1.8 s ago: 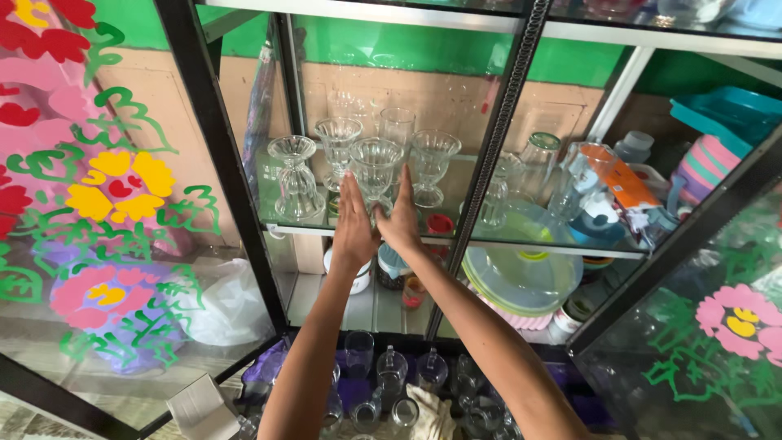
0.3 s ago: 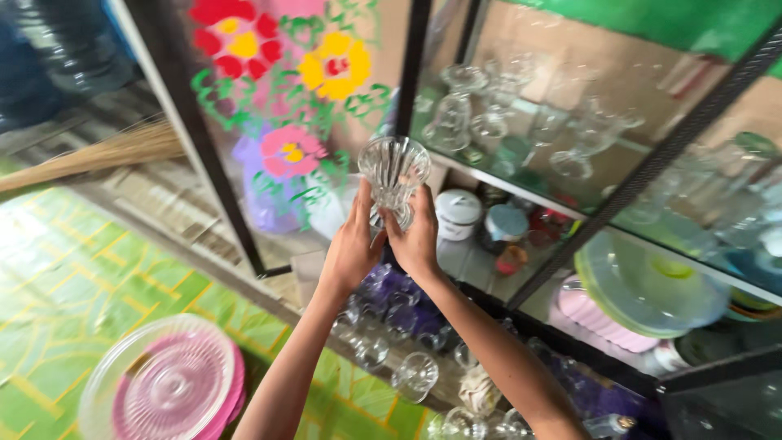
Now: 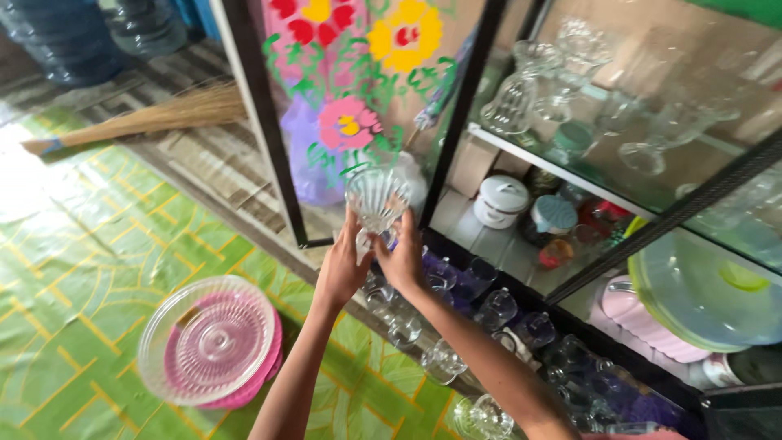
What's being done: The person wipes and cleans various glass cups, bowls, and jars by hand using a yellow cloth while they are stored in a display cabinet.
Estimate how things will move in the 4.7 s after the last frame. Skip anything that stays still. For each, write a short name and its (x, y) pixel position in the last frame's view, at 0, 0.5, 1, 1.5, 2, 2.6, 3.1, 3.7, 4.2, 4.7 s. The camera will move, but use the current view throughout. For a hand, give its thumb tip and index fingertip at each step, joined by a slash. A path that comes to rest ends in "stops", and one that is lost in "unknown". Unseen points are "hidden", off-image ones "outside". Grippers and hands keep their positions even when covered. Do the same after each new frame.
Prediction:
fluted glass sundae cup: (375, 205) (323, 283) (316, 294) stops
fluted glass sundae cup: (518, 88) (518, 88) (518, 88) (518, 88) (518, 88) (518, 88) (527, 73) (553, 78) (460, 190) (355, 312)
left hand: (372, 254)/(346, 201) (328, 328)/(298, 281) (327, 325)/(298, 284) (322, 321)/(293, 276) (400, 252)/(389, 200) (508, 162)/(508, 109) (512, 112)/(512, 64) (533, 118)/(535, 66) (451, 232)/(439, 178) (347, 346)/(338, 306)
right hand: (368, 231)/(393, 197) (318, 304)/(337, 266) (302, 310)/(326, 275) (325, 315)/(346, 270) (406, 247)/(427, 209) (516, 151)/(560, 107) (515, 108)/(559, 70) (535, 116)/(576, 81) (442, 224)/(475, 192) (344, 347)/(345, 309)

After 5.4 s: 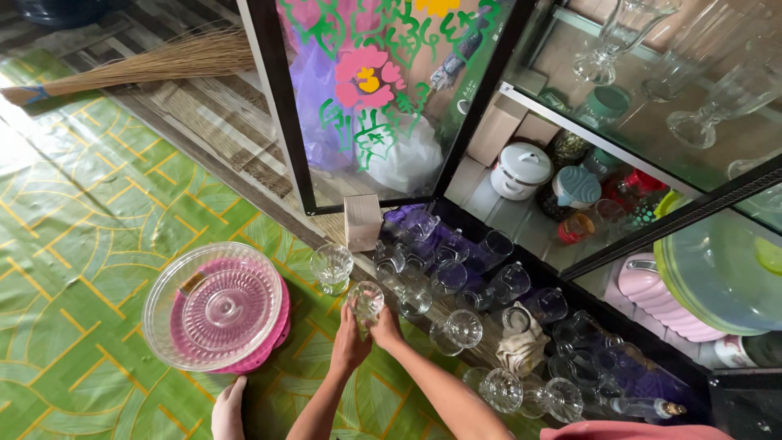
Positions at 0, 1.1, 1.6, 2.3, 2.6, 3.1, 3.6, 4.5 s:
fluted glass sundae cup: (726, 103) (726, 103) (726, 103) (726, 103) (726, 103) (726, 106) (661, 114) (409, 321)
left hand: (371, 333)/(353, 295) (357, 302)/(361, 270) (484, 207)/(497, 161) (686, 157)/(727, 80) (726, 109)/(781, 54) (707, 115)/(774, 70) (676, 132)/(696, 83) (397, 347)/(409, 287)
right hand: (358, 320)/(362, 286) (392, 296)/(400, 257) (521, 209)/(558, 168) (724, 136)/outside (748, 112)/outside (772, 94)/outside (693, 120)/(723, 114) (402, 349)/(405, 315)

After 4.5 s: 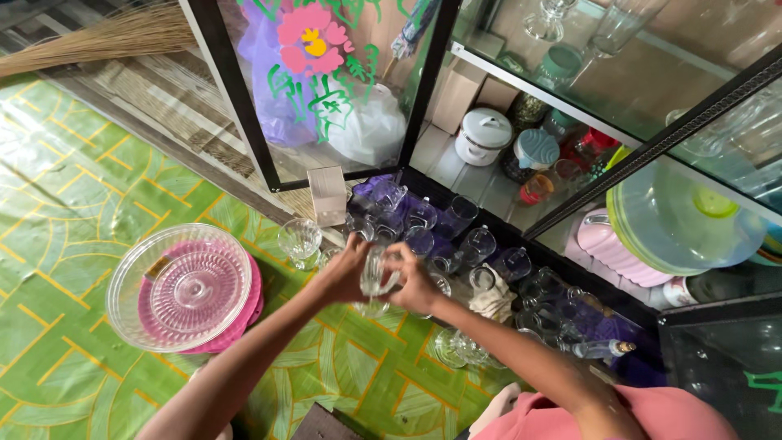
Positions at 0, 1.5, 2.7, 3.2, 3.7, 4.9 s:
fluted glass sundae cup: (378, 274) (376, 300) stops
fluted glass sundae cup: (552, 12) (552, 12) outside outside (444, 80) (253, 201)
left hand: (369, 299)/(376, 243) (411, 254)/(409, 200) (559, 3)/outside outside (462, 103)/outside (257, 217)/(225, 177)
right hand: (373, 300)/(373, 268) (427, 239)/(430, 208) outside outside (461, 99)/(470, 88) (261, 215)/(249, 188)

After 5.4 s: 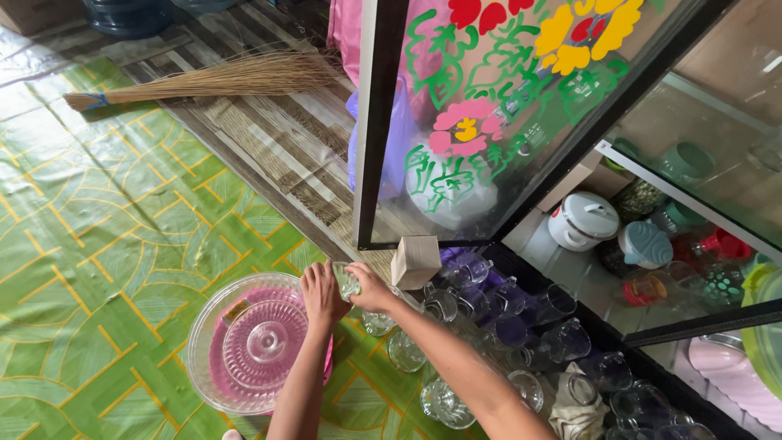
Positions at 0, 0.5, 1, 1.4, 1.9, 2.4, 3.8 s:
tall clear stemmed glass: outside outside outside outside outside outside (369, 370)
left hand: (345, 299)/(325, 260) (351, 305)/(332, 257) (500, 274)/(506, 231) (753, 227)/outside outside outside (368, 388)/(366, 328)
right hand: (351, 297)/(345, 268) (363, 298)/(363, 259) (575, 262)/(616, 220) outside outside outside (372, 382)/(381, 370)

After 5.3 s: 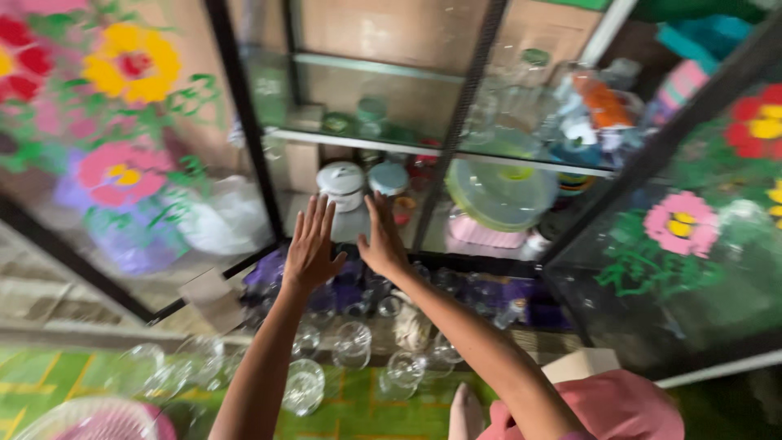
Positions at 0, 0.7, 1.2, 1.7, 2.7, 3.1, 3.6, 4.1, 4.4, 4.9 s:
fluted glass sundae cup: (486, 110) (486, 110) (490, 91) (509, 91) (516, 261) (515, 311) (495, 355) (490, 359) (496, 354) (496, 354)
left hand: (343, 258)/(330, 201) (493, 168)/(506, 118) (493, 122)/(493, 90) (506, 122)/(511, 71) (524, 265)/(516, 212) (516, 314)/(522, 284) (480, 355)/(492, 337) (477, 355)/(491, 340) (512, 284)/(516, 261) (545, 146)/(561, 94)
right hand: (360, 235)/(370, 197) (517, 149)/(540, 106) (505, 106)/(514, 71) (530, 91)/(524, 85) (519, 264)/(537, 255) (514, 322)/(524, 315) (489, 367)/(499, 363) (487, 371)/(495, 357) (526, 298)/(538, 267) (569, 135)/(610, 88)

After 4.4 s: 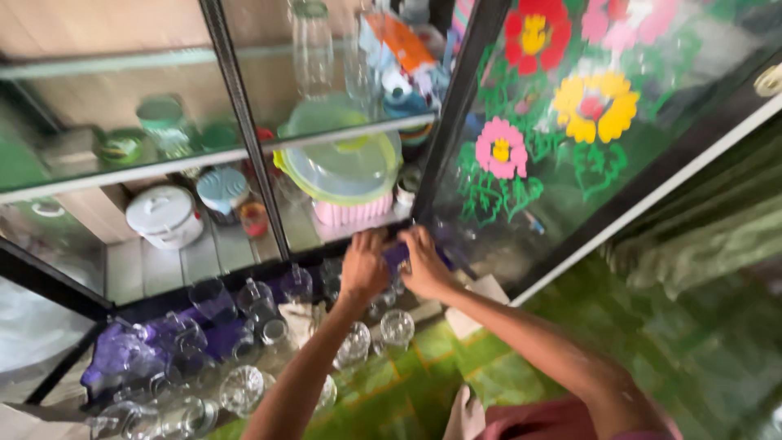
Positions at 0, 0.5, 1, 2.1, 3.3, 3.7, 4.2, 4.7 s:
tall clear drinking glass: (359, 66) (359, 66) (378, 39) (448, 184) (436, 275) (433, 273) (434, 280) (434, 280)
left hand: (386, 262)/(381, 237) (360, 112)/(350, 52) (371, 79)/(367, 16) (444, 206)/(433, 147) (421, 293)/(426, 258) (427, 286)/(431, 249) (377, 172)/(358, 120) (334, 100)/(296, 36)
right hand: (404, 269)/(403, 236) (381, 92)/(397, 33) (380, 53)/(388, 15) (445, 199)/(462, 174) (430, 289)/(440, 258) (434, 288)/(435, 254) (398, 148)/(406, 98) (324, 60)/(348, 2)

